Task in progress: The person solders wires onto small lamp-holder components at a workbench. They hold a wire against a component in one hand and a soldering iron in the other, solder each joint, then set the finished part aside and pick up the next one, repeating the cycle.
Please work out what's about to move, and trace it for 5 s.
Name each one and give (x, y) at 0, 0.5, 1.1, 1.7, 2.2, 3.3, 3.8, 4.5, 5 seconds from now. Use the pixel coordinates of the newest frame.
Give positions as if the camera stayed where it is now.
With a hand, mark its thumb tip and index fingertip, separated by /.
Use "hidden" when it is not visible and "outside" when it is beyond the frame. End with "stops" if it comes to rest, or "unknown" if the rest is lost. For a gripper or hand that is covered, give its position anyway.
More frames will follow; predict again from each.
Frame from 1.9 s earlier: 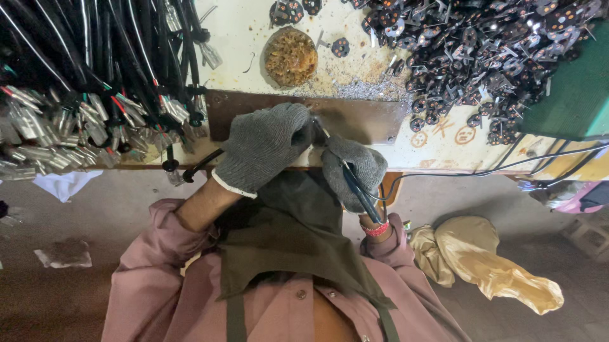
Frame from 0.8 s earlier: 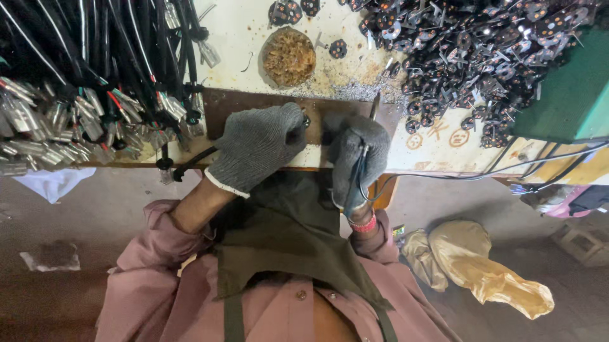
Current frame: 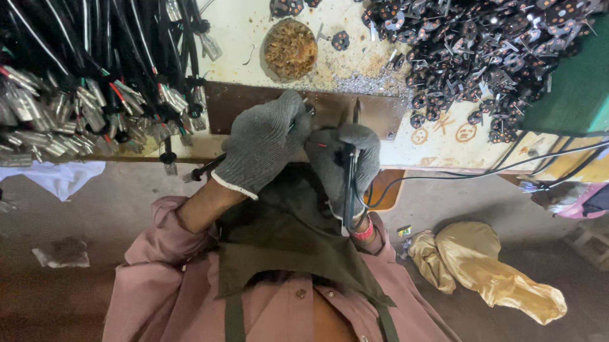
soldering iron: (351, 166) (347, 161) (362, 152) (371, 154) (340, 155) (348, 146) (350, 172) (349, 176) (354, 170)
black cable with coloured wires: (215, 161) (304, 128) (308, 134) (255, 57) (307, 144) (209, 159) (213, 156) stops
round black lamp-holder contact disc: (309, 108) (297, 99) (307, 104) (245, 3) (310, 119) stops
left hand: (309, 119)/(296, 118) (296, 133)/(292, 126) (301, 139)/(300, 132) (261, 39)/(258, 35) (301, 145)/(300, 135) (304, 123)/(297, 120) (306, 128)/(299, 121) (307, 125)/(298, 123) (307, 133)/(298, 123)
right hand: (316, 151)/(342, 136) (336, 138)/(351, 125) (323, 141)/(352, 119) (337, 133)/(368, 123) (313, 140)/(327, 122) (322, 138)/(342, 119) (330, 163)/(336, 149) (326, 168)/(334, 150) (328, 158)/(338, 150)

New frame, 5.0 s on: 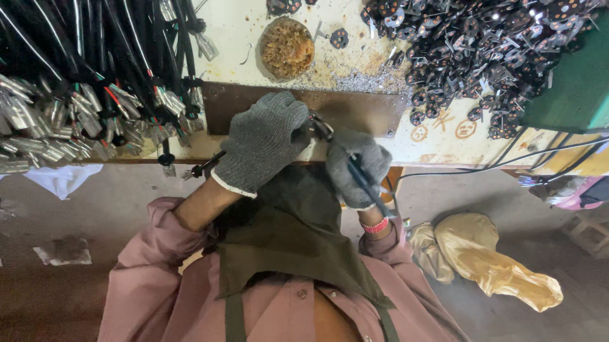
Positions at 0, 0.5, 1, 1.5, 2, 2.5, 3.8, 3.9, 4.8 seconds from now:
soldering iron: (354, 167) (348, 169) (390, 197) (386, 141) (358, 147) (420, 185) (369, 166) (386, 189) (391, 158)
black cable with coloured wires: (213, 160) (214, 159) (197, 163) (195, 161) (195, 160) (194, 162) (203, 161) (203, 161) hidden
round black lamp-holder contact disc: (312, 118) (311, 117) (292, 113) (291, 111) (291, 110) (291, 111) (302, 112) (304, 116) hidden
left hand: (306, 131)/(297, 122) (304, 131)/(297, 123) (285, 117)/(277, 124) (281, 113)/(274, 118) (280, 114)/(273, 119) (280, 115)/(273, 122) (295, 120)/(285, 121) (297, 123)/(287, 123) (302, 123)/(299, 107)
right hand: (327, 156)/(338, 148) (326, 159)/(336, 146) (390, 181)/(377, 170) (354, 102)/(375, 93) (332, 129)/(344, 110) (394, 149)/(371, 139) (333, 132)/(362, 115) (343, 147)/(366, 129) (389, 133)/(391, 126)

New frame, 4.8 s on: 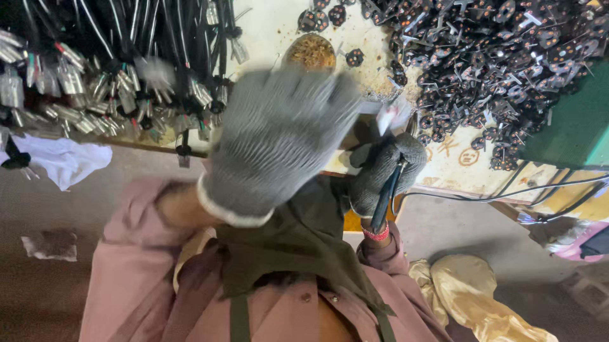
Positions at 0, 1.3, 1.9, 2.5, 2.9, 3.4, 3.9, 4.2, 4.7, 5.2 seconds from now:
soldering iron: (395, 176) (392, 182) (375, 171) (349, 178) (382, 172) (374, 164) (346, 155) (367, 196) (357, 183) (355, 183)
black cable with coloured wires: hidden (318, 157) (315, 145) (314, 140) (319, 154) (273, 92) (303, 131) (209, 170) (211, 169) (223, 160)
round black lamp-holder contact disc: (347, 118) (347, 118) (347, 118) (347, 118) (347, 118) (347, 118) (325, 120) stops
left hand: (316, 128)/(315, 113) (300, 168)/(308, 147) (303, 155)/(303, 145) (304, 144)/(305, 138) (316, 160)/(315, 153) (287, 81)/(275, 88) (310, 133)/(306, 125) (312, 134)/(303, 130) (312, 130)/(305, 127) (321, 132)/(312, 130)
right hand: (395, 151)/(397, 145) (387, 151)/(386, 140) (345, 150)/(367, 144) (341, 152)/(350, 141) (342, 156)/(374, 136) (345, 133)/(378, 129) (320, 132)/(345, 121) (353, 175)/(355, 157) (336, 171)/(341, 159) (334, 171)/(343, 157)

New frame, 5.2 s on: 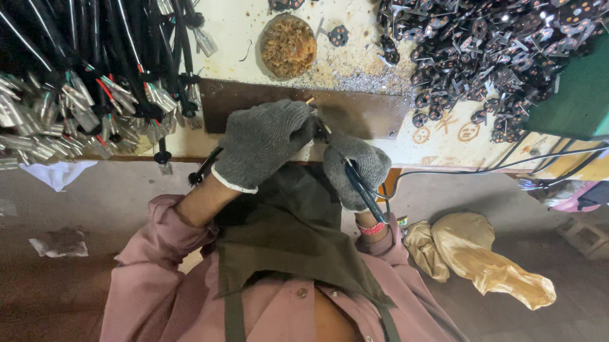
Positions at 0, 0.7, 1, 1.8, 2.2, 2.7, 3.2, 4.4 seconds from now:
soldering iron: (350, 171) (350, 169) (346, 171) (411, 205) (363, 160) (325, 167) (362, 158) (368, 155)
black cable with coloured wires: (207, 163) (207, 164) (206, 163) (207, 163) (202, 160) (294, 117) (309, 127) (319, 137)
round black lamp-holder contact disc: (311, 108) (311, 108) (311, 108) (312, 110) (312, 110) (310, 104) (316, 101) (323, 117)
left hand: (309, 121)/(300, 120) (308, 125)/(303, 116) (307, 127)/(302, 119) (306, 116)/(295, 122) (310, 122)/(300, 115) (307, 111)/(295, 111) (304, 141)/(306, 125) (309, 145)/(312, 145)
right hand: (328, 160)/(336, 145) (344, 156)/(336, 144) (345, 154)/(336, 149) (425, 169)/(385, 165) (347, 134)/(348, 123) (304, 151)/(315, 142) (320, 140)/(335, 129) (334, 133)/(360, 124)

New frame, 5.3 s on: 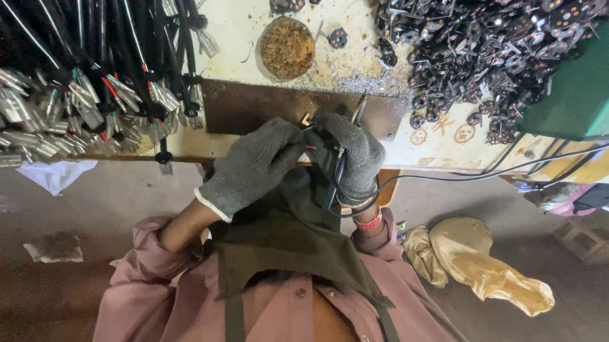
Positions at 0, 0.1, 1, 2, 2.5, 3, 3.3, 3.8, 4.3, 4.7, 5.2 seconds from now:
soldering iron: (342, 157) (341, 159) (343, 153) (351, 173) (349, 174) (352, 173) (347, 175) (363, 164) (407, 112) (376, 154) (381, 152)
black cable with coloured wires: (308, 147) (306, 137) (202, 172) (212, 167) (211, 168) (212, 166) (212, 166) (210, 169) (207, 173) (192, 175) (202, 168)
round black lamp-holder contact disc: (388, 59) (388, 59) (388, 59) (388, 59) (388, 59) (388, 59) (388, 59) (388, 59) (358, 89) (336, 112) (339, 109)
left hand: (299, 149)/(296, 137) (296, 142)/(296, 128) (305, 124)/(298, 121) (308, 128)/(304, 121) (311, 125)/(301, 124) (308, 132)/(304, 123) (311, 131)/(303, 123) (306, 125)/(299, 124) (306, 127)/(304, 122) (290, 122)/(283, 125) (299, 126)/(294, 126)
right hand: (312, 141)/(328, 124) (314, 141)/(327, 124) (311, 131)/(329, 116) (330, 164)/(337, 149) (328, 161)/(337, 146) (322, 160)/(326, 150) (334, 160)/(334, 149) (339, 147)/(347, 137) (382, 91)/(403, 92) (342, 124)/(367, 115) (352, 134)/(356, 114)

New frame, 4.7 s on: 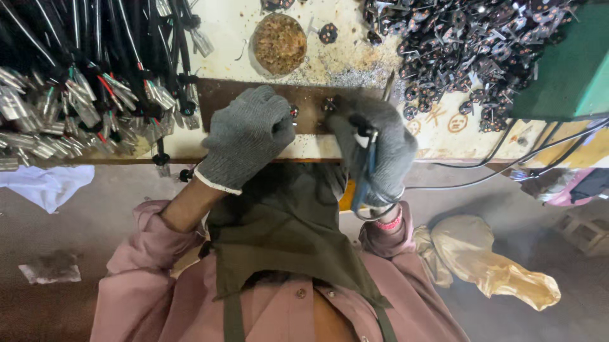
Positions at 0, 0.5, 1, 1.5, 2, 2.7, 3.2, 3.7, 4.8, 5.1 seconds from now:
soldering iron: (372, 144) (376, 141) (335, 155) (378, 153) (367, 152) (386, 162) (362, 145) (351, 166) (378, 157) (356, 144)
black cable with coloured wires: (190, 174) (200, 167) (207, 167) hidden hidden hidden hidden hidden hidden hidden
black cable with coloured wires: hidden hidden hidden hidden hidden (313, 152) (304, 133) (286, 123) (272, 103) (246, 88)
left hand: (286, 118)/(279, 121) (294, 122)/(289, 122) (303, 135)/(298, 125) (300, 95)/(300, 77) (132, 13)/outside (296, 167)/(300, 135) (294, 142)/(292, 131) (283, 126)/(282, 116) (271, 107)/(264, 105) (257, 62)/(255, 69)
right hand: (337, 117)/(361, 106) (347, 126)/(350, 105) (324, 151)/(319, 130) (373, 134)/(380, 126) (352, 128)/(356, 121) (367, 127)/(375, 130) (322, 140)/(347, 117) (315, 139)/(348, 127) (345, 123)/(385, 118) (319, 128)/(350, 112)

